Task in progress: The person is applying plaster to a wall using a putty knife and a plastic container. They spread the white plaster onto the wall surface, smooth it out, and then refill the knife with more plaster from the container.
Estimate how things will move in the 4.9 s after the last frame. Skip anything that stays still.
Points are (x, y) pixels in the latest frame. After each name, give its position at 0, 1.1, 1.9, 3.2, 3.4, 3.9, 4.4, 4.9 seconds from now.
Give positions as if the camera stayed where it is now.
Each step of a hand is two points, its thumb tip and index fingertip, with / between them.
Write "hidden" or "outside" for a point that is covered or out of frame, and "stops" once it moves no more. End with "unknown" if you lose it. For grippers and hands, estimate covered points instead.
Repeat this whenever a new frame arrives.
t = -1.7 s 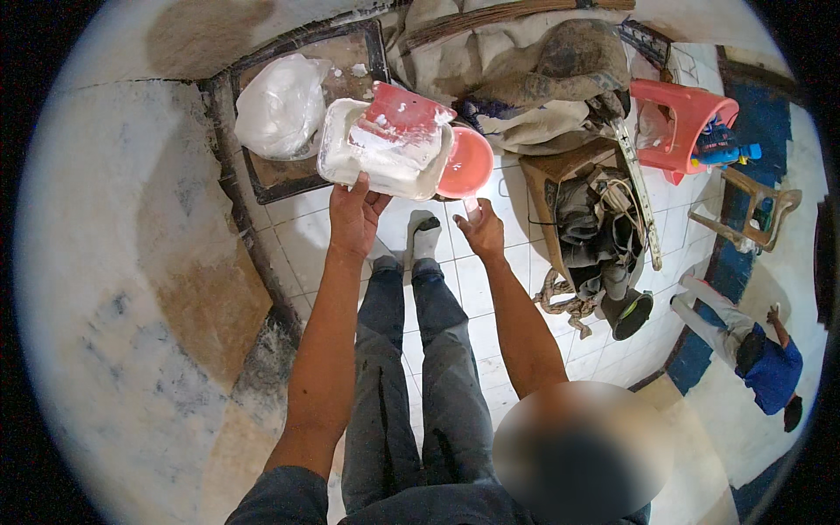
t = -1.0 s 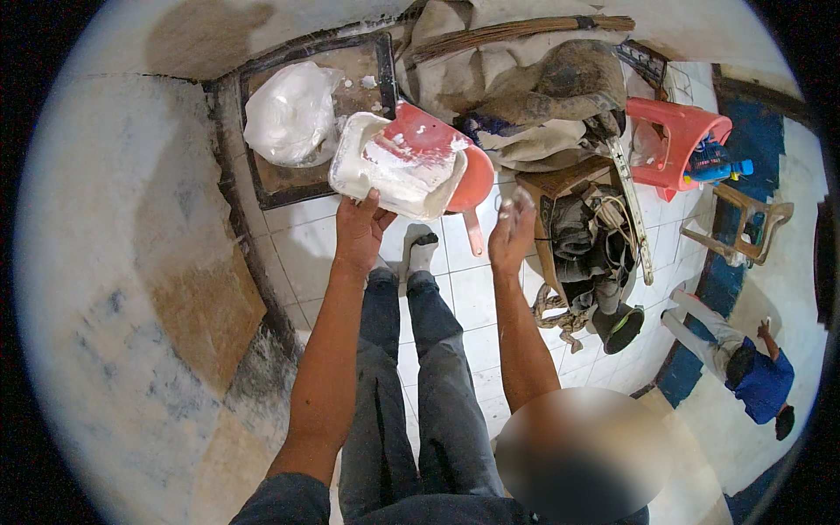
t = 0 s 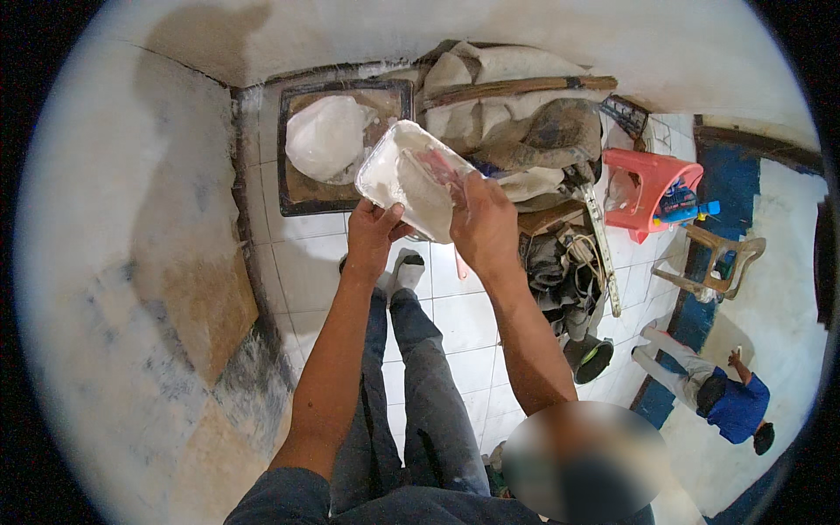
white plastic plaster container: (416, 181) (509, 191) (663, 481) (715, 420) (735, 429) (716, 443) (709, 417) (721, 405)
red putty knife: (441, 169) (774, 199) hidden hidden hidden hidden hidden hidden
left hand: (402, 203)/(394, 187) (431, 251)/(415, 159) unknown
right hand: (458, 200)/(464, 185) (764, 306)/(788, 266) unknown

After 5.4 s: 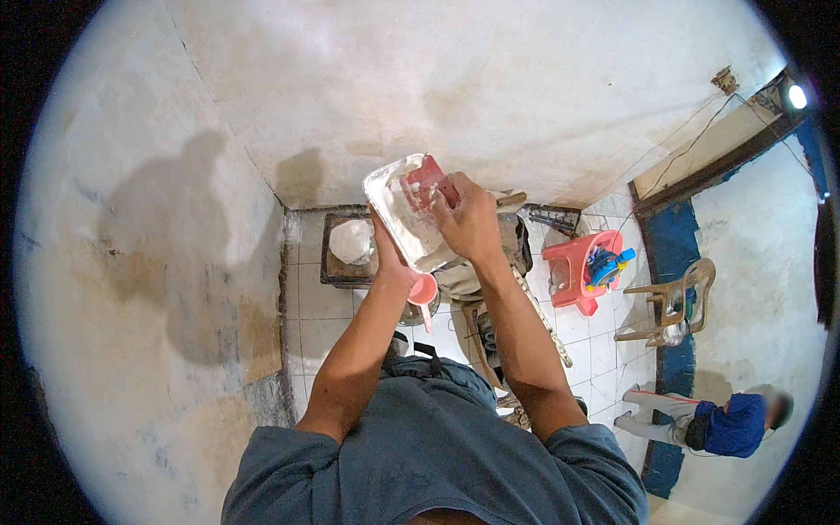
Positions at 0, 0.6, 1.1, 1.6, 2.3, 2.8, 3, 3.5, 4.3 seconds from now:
red putty knife: (425, 185) (397, 197) (445, 177) (401, 187) (420, 185) (435, 180) (411, 188) (429, 184) (399, 191)
right hand: (438, 195)/(446, 192) (409, 213)/(421, 203) (458, 186)/(462, 182) (413, 203)/(423, 196) (430, 196)/(440, 193) (443, 189)/(452, 186) (424, 198)/(434, 195) (440, 194)/(448, 192) (407, 208)/(420, 200)

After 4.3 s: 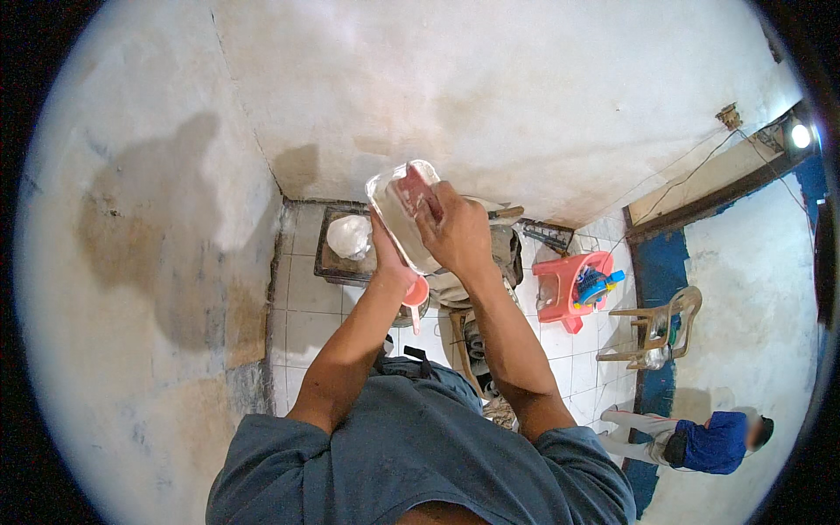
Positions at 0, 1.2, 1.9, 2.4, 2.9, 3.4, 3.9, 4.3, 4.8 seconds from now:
red putty knife: (413, 190) (423, 186) (408, 190) (412, 196) (438, 190) (435, 190) (417, 191) (411, 193) (428, 197)
right hand: (420, 208)/(432, 201) (431, 199)/(443, 197) (416, 209)/(427, 204) (419, 213)/(433, 209) (446, 204)/(456, 203) (445, 202)/(455, 205) (433, 200)/(444, 201) (415, 208)/(430, 207) (439, 206)/(448, 204)

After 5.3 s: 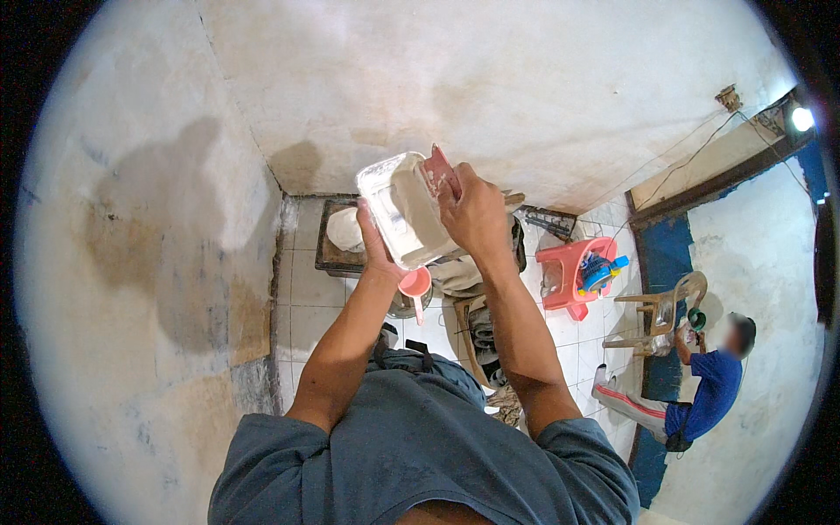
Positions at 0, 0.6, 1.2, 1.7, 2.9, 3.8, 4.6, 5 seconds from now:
red putty knife: (438, 173) (406, 189) (428, 176) (415, 187) (407, 191) (417, 181) (430, 180) (413, 185)
right hand: (449, 183)/(462, 188) (418, 210)/(427, 204) (437, 192)/(448, 191) (426, 206)/(438, 197) (419, 206)/(425, 184) (424, 198)/(432, 182) (437, 192)/(444, 181) (424, 195)/(432, 182)

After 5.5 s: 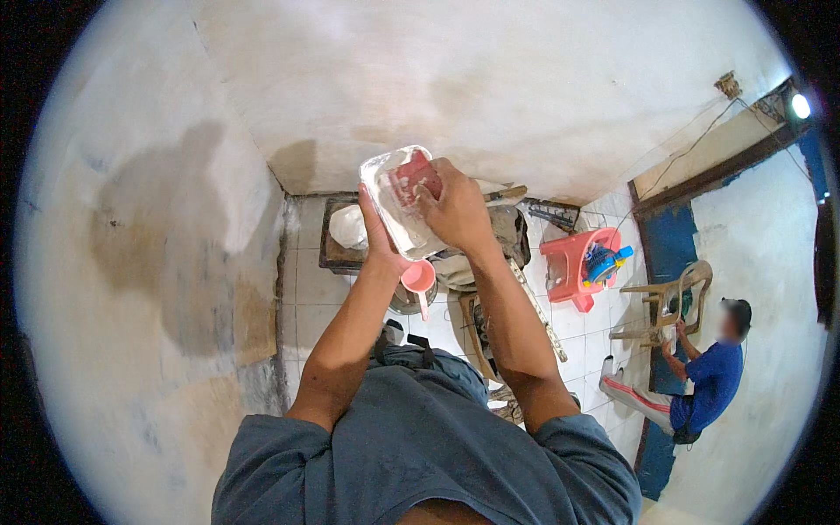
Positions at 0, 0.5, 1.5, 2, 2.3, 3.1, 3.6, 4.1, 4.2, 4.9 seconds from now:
red putty knife: (413, 179) (410, 180) (402, 179) (408, 180) (405, 178) (439, 164) (422, 169) (400, 183) (410, 169) (416, 172)
right hand: (426, 189)/(434, 174) (421, 190)/(431, 177) (414, 191)/(422, 175) (416, 193)/(430, 179) (411, 193)/(423, 176) (447, 177)/(459, 170) (430, 189)/(434, 169) (415, 195)/(420, 182) (419, 189)/(424, 176) (421, 184)/(432, 178)

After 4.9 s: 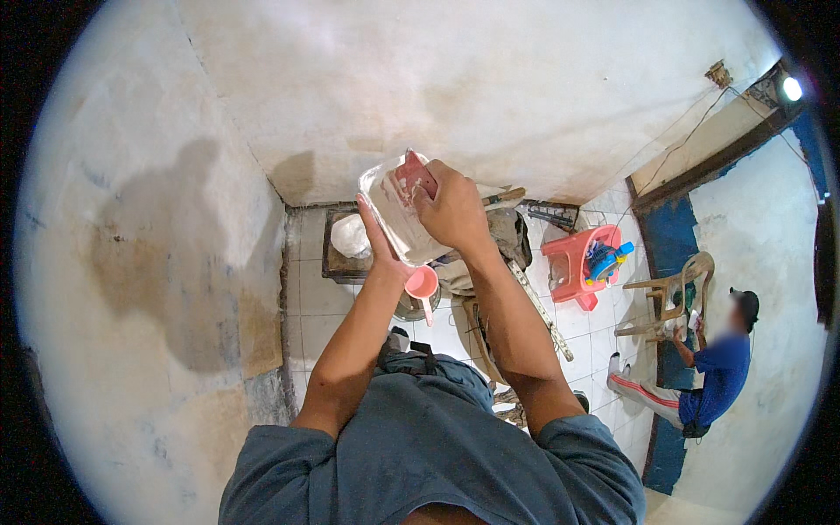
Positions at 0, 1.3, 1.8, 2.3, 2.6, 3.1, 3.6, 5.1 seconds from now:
red putty knife: (413, 179) (414, 176) (387, 200) (418, 168) (377, 197) (388, 189) (388, 192) (421, 178)
right hand: (419, 191)/(429, 184) (423, 194)/(427, 185) (401, 224)/(406, 216) (427, 188)/(428, 183) (397, 215)/(399, 208) (407, 208)/(409, 205) (400, 213)/(405, 208) (428, 193)/(435, 193)

